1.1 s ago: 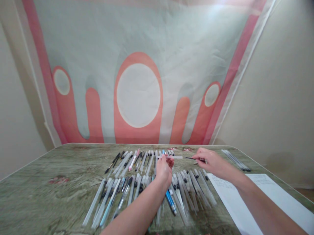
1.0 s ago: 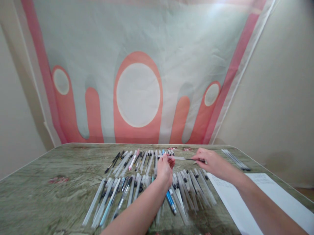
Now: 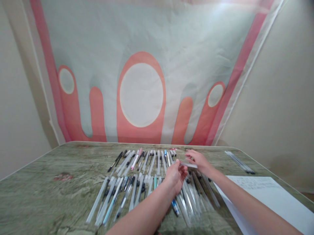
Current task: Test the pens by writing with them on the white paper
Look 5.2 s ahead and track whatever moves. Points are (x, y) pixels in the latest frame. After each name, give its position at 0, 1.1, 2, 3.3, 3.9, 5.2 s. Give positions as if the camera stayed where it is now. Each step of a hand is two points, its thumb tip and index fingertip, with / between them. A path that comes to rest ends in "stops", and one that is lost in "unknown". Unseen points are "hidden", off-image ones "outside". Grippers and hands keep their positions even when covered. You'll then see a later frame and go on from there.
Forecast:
left hand: (177, 159)/(181, 162) (174, 160)/(176, 162) (172, 160)/(174, 162) (174, 159)/(175, 161) stops
right hand: (188, 157)/(185, 155) (188, 160)/(185, 158) (194, 161)/(191, 159) (194, 161)/(194, 167) (197, 158)/(196, 170) (196, 161)/(196, 166)

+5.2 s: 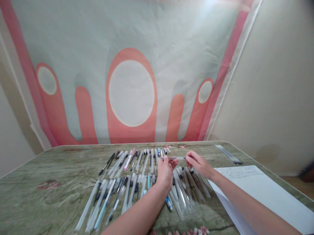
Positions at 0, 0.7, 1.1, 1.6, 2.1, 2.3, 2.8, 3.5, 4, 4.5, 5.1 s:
translucent gel pen: (174, 159) (173, 158) (174, 158) (177, 157) (204, 152) (228, 164) (229, 170) (250, 175) stops
left hand: (167, 156)/(168, 157) (167, 155)/(168, 157) (167, 154)/(169, 157) (170, 155)/(171, 157) (190, 164)/(196, 169) (221, 201)/(222, 195) outside/(241, 223) outside/(232, 213) stops
right hand: (187, 157)/(187, 162) (186, 157)/(187, 165) (187, 155)/(188, 163) (184, 162)/(181, 156) (204, 156)/(195, 151) (223, 165)/(217, 159) (228, 175)/(222, 165) (234, 172)/(233, 172) (236, 173)/(238, 179) stops

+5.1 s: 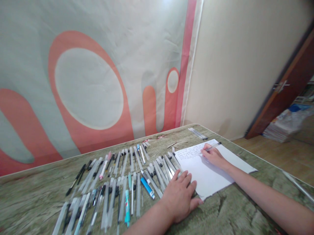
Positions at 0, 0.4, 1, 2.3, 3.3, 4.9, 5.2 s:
translucent gel pen: (211, 148) (211, 148) (211, 148) (147, 144) (148, 146) (157, 157) (157, 160)
left hand: (204, 205)/(199, 183) (205, 204)/(199, 184) (204, 204)/(199, 184) (143, 164)/(142, 167) (145, 165)/(144, 169) (147, 164)/(151, 163) (148, 165)/(151, 163)
right hand: (203, 150)/(205, 154) (203, 151)/(205, 154) (204, 150)/(205, 153) (146, 145)/(143, 143) (147, 147)/(145, 145) (150, 160)/(153, 155) (150, 159)/(153, 156)

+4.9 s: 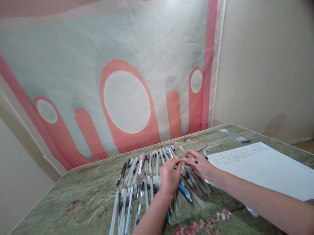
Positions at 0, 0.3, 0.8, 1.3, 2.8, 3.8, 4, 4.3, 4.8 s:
translucent gel pen: (191, 157) (192, 160) (203, 161) (205, 163) (206, 162) (189, 144) (183, 147) (185, 148) (189, 160)
clear pen cap: (182, 148) (182, 148) (182, 148) (182, 148) (182, 148) (182, 148) (181, 147) (180, 146) (176, 158)
left hand: (181, 163)/(185, 162) (183, 164)/(185, 163) (179, 158)/(179, 160) (179, 158)/(179, 162) (180, 160)/(180, 162) (171, 155)/(177, 158) (171, 155)/(177, 158) (173, 156)/(175, 158) (174, 158)/(176, 158)
right hand: (185, 159)/(186, 155) (185, 158)/(186, 156) (192, 156)/(185, 154) (192, 159)/(190, 161) (191, 158)/(191, 163) (183, 144)/(182, 144) (181, 148)/(180, 144) (181, 149)/(179, 146) (182, 161)/(179, 155)

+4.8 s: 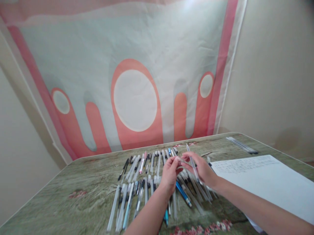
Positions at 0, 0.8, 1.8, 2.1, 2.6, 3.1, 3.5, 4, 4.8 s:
translucent gel pen: (193, 163) (195, 174) (181, 163) (181, 162) (184, 156) (241, 138) (245, 139) (237, 146) (237, 146)
clear pen cap: (180, 159) (178, 159) (173, 155) (174, 155) (172, 152) (231, 136) hidden hidden hidden
left hand: (178, 159)/(179, 160) (179, 160)/(177, 156) (181, 160)/(172, 151) (181, 160)/(172, 151) (178, 157)/(165, 151) (179, 160)/(175, 157) (180, 161)/(177, 158) (180, 161)/(177, 159) (174, 159)/(172, 158)
right hand: (186, 164)/(183, 157) (188, 169)/(186, 168) (191, 177)/(185, 176) (190, 175)/(185, 175) (190, 161)/(189, 161) (238, 144)/(239, 145) (243, 147)/(243, 148) (240, 145)/(239, 144) (178, 159)/(180, 160)

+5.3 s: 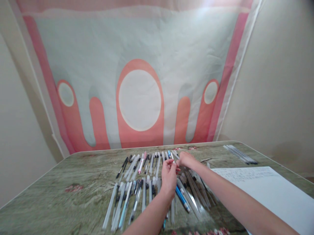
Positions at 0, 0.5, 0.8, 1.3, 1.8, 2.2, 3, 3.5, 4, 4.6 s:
translucent gel pen: (177, 155) (172, 156) (171, 162) (158, 157) (162, 158) (167, 159) (168, 161) (166, 161) stops
thin ink refill: hidden hidden (180, 168) (186, 160) (183, 161) (181, 158) hidden hidden hidden hidden
left hand: (176, 163)/(174, 161) (177, 160)/(175, 160) (171, 156)/(171, 160) (156, 152)/(158, 157) (160, 153)/(161, 157) (166, 156)/(167, 159) stops
right hand: (179, 163)/(180, 161) (178, 163)/(181, 167) (187, 173)/(187, 172) (199, 165)/(196, 164) (196, 164)/(192, 165) (186, 159)/(185, 159) (183, 160)/(174, 155) (179, 157)/(177, 156) (178, 158)/(176, 157) (177, 157)/(175, 154)

